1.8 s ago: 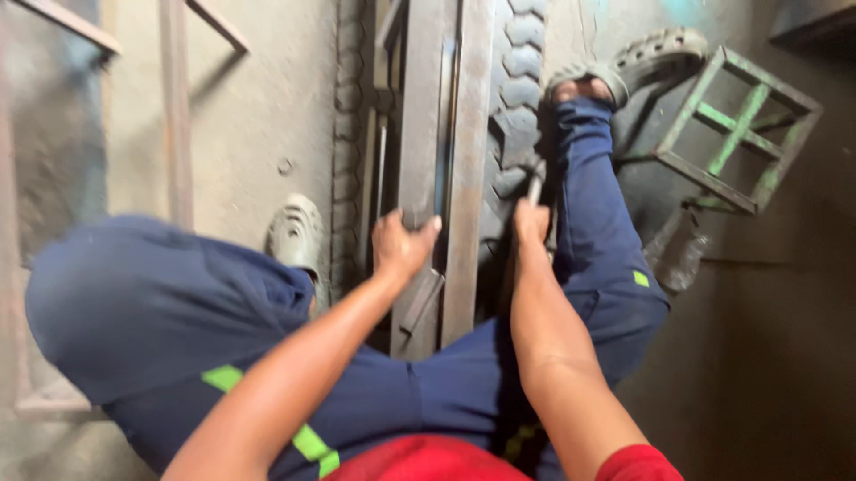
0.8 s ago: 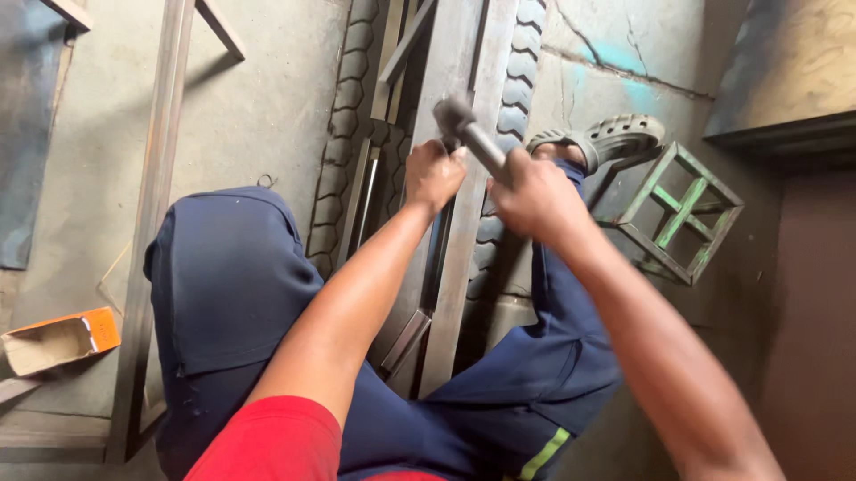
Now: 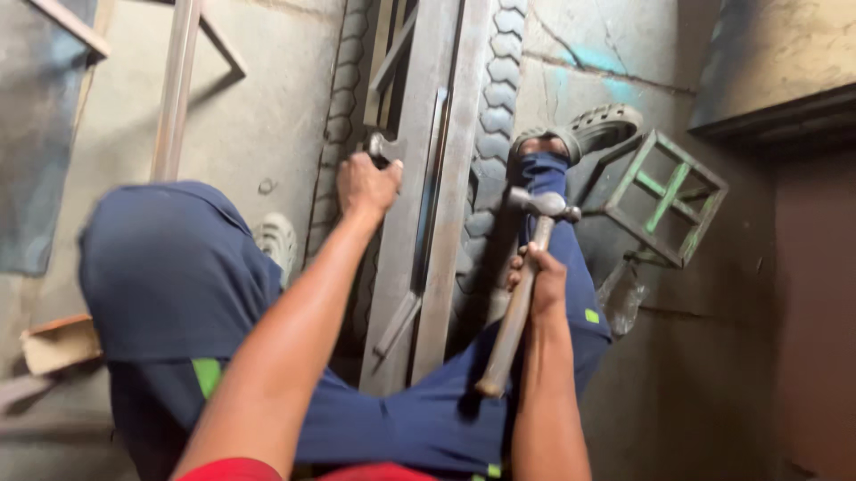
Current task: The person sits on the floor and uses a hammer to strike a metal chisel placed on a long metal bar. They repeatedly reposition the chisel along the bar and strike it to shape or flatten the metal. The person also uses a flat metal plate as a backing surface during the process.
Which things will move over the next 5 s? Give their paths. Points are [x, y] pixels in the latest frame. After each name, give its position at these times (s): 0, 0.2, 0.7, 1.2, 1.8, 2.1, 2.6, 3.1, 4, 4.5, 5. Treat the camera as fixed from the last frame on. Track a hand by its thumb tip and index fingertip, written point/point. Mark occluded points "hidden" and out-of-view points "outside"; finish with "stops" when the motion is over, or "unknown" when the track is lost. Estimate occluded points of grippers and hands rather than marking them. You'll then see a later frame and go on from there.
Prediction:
ball-peen hammer: [524, 278] [529, 267] [515, 266] [519, 279] [556, 314] [576, 388] [519, 301] [521, 316] [529, 153] [452, 119] [493, 274]
wide dark steel chisel: [384, 150] [372, 144] [392, 289] [396, 291] [416, 228] [419, 233] [411, 226] [408, 185] [413, 125] [421, 110] [421, 105]
short steel angle piece: [397, 325] [397, 325] [419, 308] [416, 299] [430, 233] [426, 235] [416, 224] [411, 185] [413, 119] [423, 101] [436, 99]
left hand: [400, 156]/[382, 163] [389, 161]/[369, 172] [396, 301]/[383, 298] [407, 308]/[393, 285] [433, 239]/[415, 234] [432, 241]/[418, 236] [425, 237]/[407, 244] [424, 193]/[414, 201] [427, 133]/[414, 137] [435, 118]/[422, 129] [442, 129]/[417, 130]
right hand: [534, 238]/[524, 243] [532, 235]/[525, 245] [508, 221]/[504, 228] [517, 229]/[512, 235] [534, 271]/[536, 249] [545, 307]/[561, 257] [516, 275]/[521, 265] [525, 284]/[538, 280] [548, 169]/[560, 153] [459, 141]/[473, 139] [485, 245]/[490, 256]

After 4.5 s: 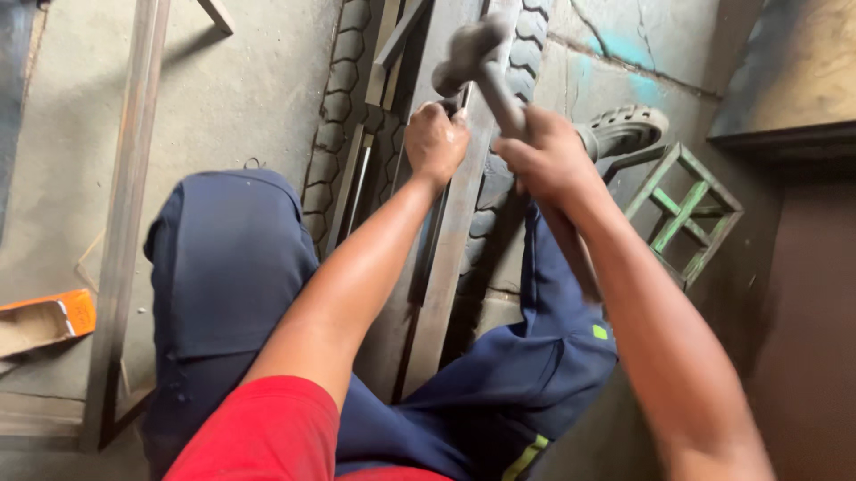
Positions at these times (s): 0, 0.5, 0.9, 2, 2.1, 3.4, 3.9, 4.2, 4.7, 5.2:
ball-peen hammer: [519, 134] [503, 276] [479, 289] [474, 314] [507, 249] stops
wide dark steel chisel: [449, 103] [448, 97] [439, 100] [463, 107] [457, 104] [235, 46] [266, 51] [284, 56] [287, 54] [312, 45]
short steel angle piece: [463, 99] [466, 93] [464, 101] [466, 93] [469, 90] [306, 47] [332, 51] [347, 60] [349, 57] [375, 50]
long thin metal strip: [358, 198] [358, 198] [358, 198] [358, 198] [358, 198] [358, 198] [358, 198] [358, 198] [358, 198] [383, 208]
left hand: [464, 113]/[448, 123] [469, 125]/[442, 124] [461, 124]/[441, 131] [459, 134]/[443, 115] [454, 126]/[440, 114] [281, 94]/[301, 111] [310, 90]/[320, 110] [329, 95]/[333, 121] [335, 92]/[333, 121] [356, 88]/[350, 120]
right hand: [499, 146]/[512, 144] [500, 246]/[504, 256] [473, 271]/[492, 269] [469, 235]/[481, 243] [446, 245]/[468, 255] [364, 231]/[377, 230] [370, 224]/[384, 232] [378, 225]/[398, 227] [373, 226]/[384, 229] [371, 221]/[380, 228]

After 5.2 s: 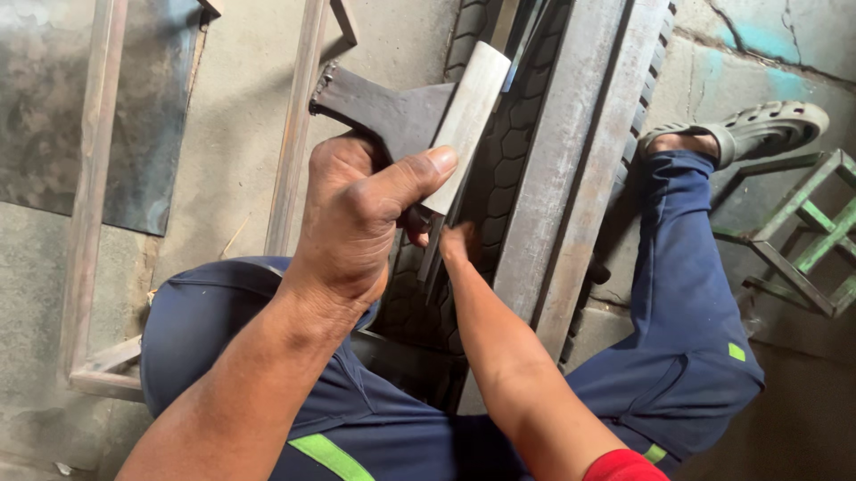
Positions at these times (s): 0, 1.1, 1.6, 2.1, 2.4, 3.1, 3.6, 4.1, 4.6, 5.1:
ball-peen hammer: [597, 277] [597, 277] [547, 274] [559, 288] [603, 295] [611, 360] [619, 289] [631, 199] [640, 146] [627, 130]
wide dark steel chisel: [388, 115] [428, 133] [459, 301] [485, 349] [518, 261] [521, 264] [533, 220] [541, 154] [555, 118] [553, 100]
short steel angle piece: [467, 126] [536, 222] [497, 321] [524, 389] [496, 383] stops
long thin metal strip: [455, 220] [607, 262] [572, 246] stops
left hand: [440, 163]/[432, 198] [474, 171]/[459, 190] [477, 324]/[442, 305] [506, 359]/[488, 345] [541, 272]/[520, 257] [545, 275]/[517, 266] [557, 232]/[536, 225] [570, 166]/[546, 183] [581, 133]/[557, 147] [577, 114]/[553, 120]
right hand: [441, 227]/[450, 233] [551, 196]/[581, 190] [554, 259]/[567, 267] [549, 277]/[541, 289] [607, 257]/[604, 261] [604, 356]/[623, 336] [607, 297]/[637, 284] [627, 203]/[654, 197] [623, 165]/[655, 153] [623, 169]/[643, 156]

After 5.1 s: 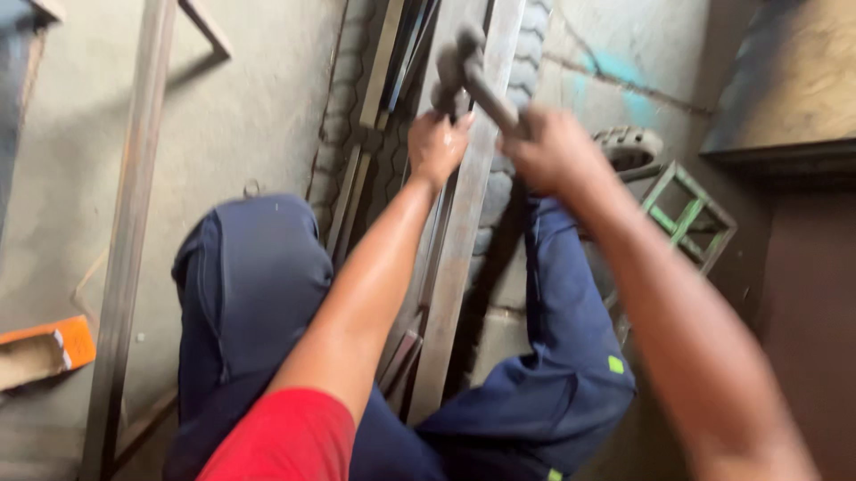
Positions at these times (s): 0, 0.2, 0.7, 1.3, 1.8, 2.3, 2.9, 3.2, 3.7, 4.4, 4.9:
ball-peen hammer: [503, 118] [549, 248] [529, 287] [524, 291] [537, 289] [534, 296] [475, 247] [573, 301] [596, 271] [620, 190] [509, 92]
wide dark steel chisel: [452, 103] [432, 128] [407, 291] [412, 264] [433, 227] [433, 219] [429, 220] [428, 224] [431, 175] [432, 132] [454, 87]
short steel angle piece: [400, 362] [400, 362] [400, 362] [432, 277] [453, 236] [450, 224] [438, 232] [442, 229] [446, 183] [445, 135] [465, 78]
left hand: [472, 115]/[454, 121] [454, 126]/[434, 141] [416, 300]/[391, 283] [431, 281]/[390, 256] [446, 243]/[421, 234] [451, 236]/[422, 225] [446, 236]/[425, 237] [445, 229]/[424, 238] [448, 185]/[428, 195] [450, 145]/[435, 158] [468, 92]/[448, 105]
right hand: [506, 154]/[521, 144] [539, 232]/[537, 237] [540, 243]/[531, 252] [528, 250]/[522, 260] [539, 260]/[532, 263] [526, 268]/[526, 275] [497, 276]/[502, 278] [554, 308]/[559, 301] [576, 290]/[593, 279] [588, 209]/[604, 194] [516, 91]/[531, 91]

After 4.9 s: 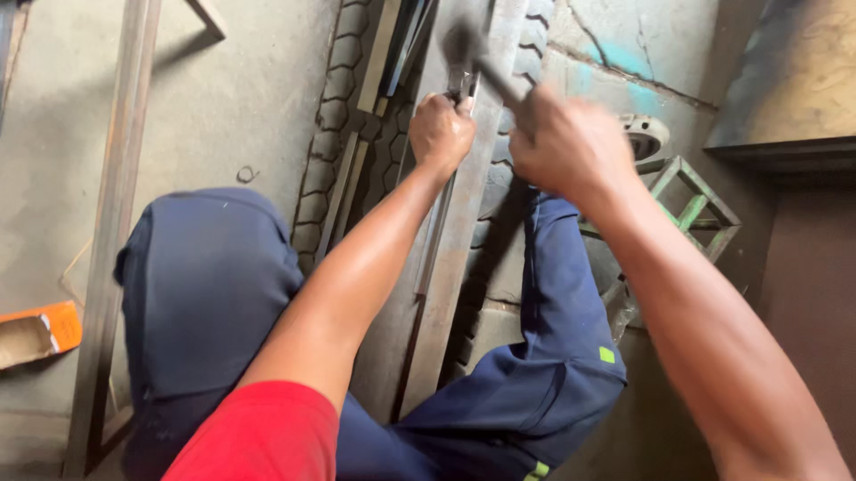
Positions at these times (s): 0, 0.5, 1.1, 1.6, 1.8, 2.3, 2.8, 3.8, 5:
ball-peen hammer: [515, 104] [551, 267] [550, 292] [549, 298] [552, 299] [608, 288] [575, 174] [540, 321] [501, 302]
wide dark steel chisel: [456, 91] [447, 90] [424, 272] [417, 277] [446, 223] [452, 213] [459, 145] [429, 135] [456, 201]
short steel angle piece: [468, 84] [467, 94] [438, 267] [417, 389] stops
long thin metal strip: [439, 214] [439, 214] [439, 214] [439, 214] [439, 214] [439, 214] [439, 214] [439, 214] [497, 258]
left hand: [471, 97]/[450, 110] [459, 120]/[446, 123] [430, 295]/[416, 283] [435, 290]/[410, 261] [462, 235]/[444, 226] [470, 223]/[449, 224] [477, 154]/[458, 160] [433, 142]/[432, 154] [474, 228]/[434, 224]
right hand: [523, 103]/[539, 103] [539, 252]/[540, 260] [547, 252]/[544, 261] [551, 257]/[548, 266] [554, 259]/[550, 270] [579, 314]/[601, 285] [556, 198]/[577, 182] [535, 277]/[533, 287] [495, 275]/[496, 280]

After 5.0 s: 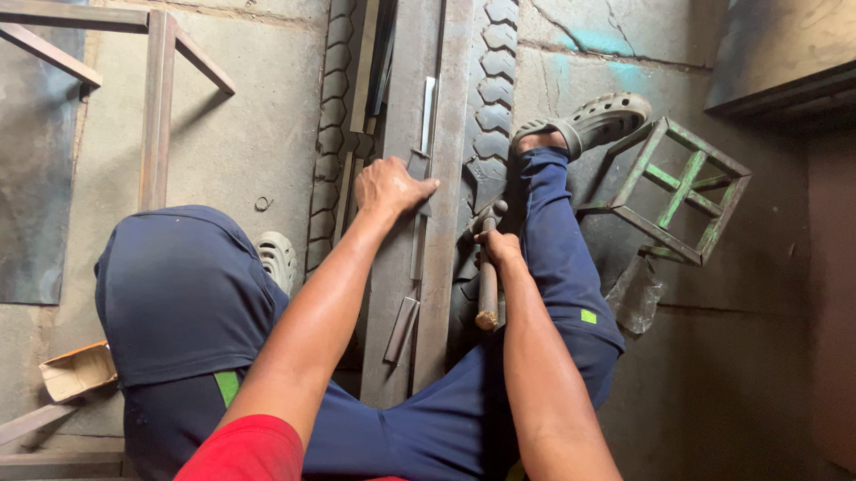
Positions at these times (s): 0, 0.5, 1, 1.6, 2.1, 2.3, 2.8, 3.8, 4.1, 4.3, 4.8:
wide dark steel chisel: [417, 166] [416, 158] [398, 184] [394, 173] [370, 163] [389, 158] [394, 141] [371, 267] [385, 337] [389, 286] [405, 197]
short steel angle piece: [401, 330] [401, 330] [401, 330] [401, 330] [401, 330] [401, 330] [401, 330] [401, 330] [413, 297] [414, 268] [416, 201]
long thin metal strip: [423, 176] [437, 141] [411, 184] [390, 193] [384, 201] [392, 195] [422, 167] stops
left hand: [435, 185]/[403, 189] [413, 166]/[412, 167] [397, 188]/[399, 177] [396, 179]/[388, 175] [385, 170]/[370, 163] [393, 170]/[389, 163] [408, 138]/[402, 138] [414, 268]/[396, 254] [406, 317]/[400, 309] [410, 257]/[403, 251] [404, 169]/[403, 171]

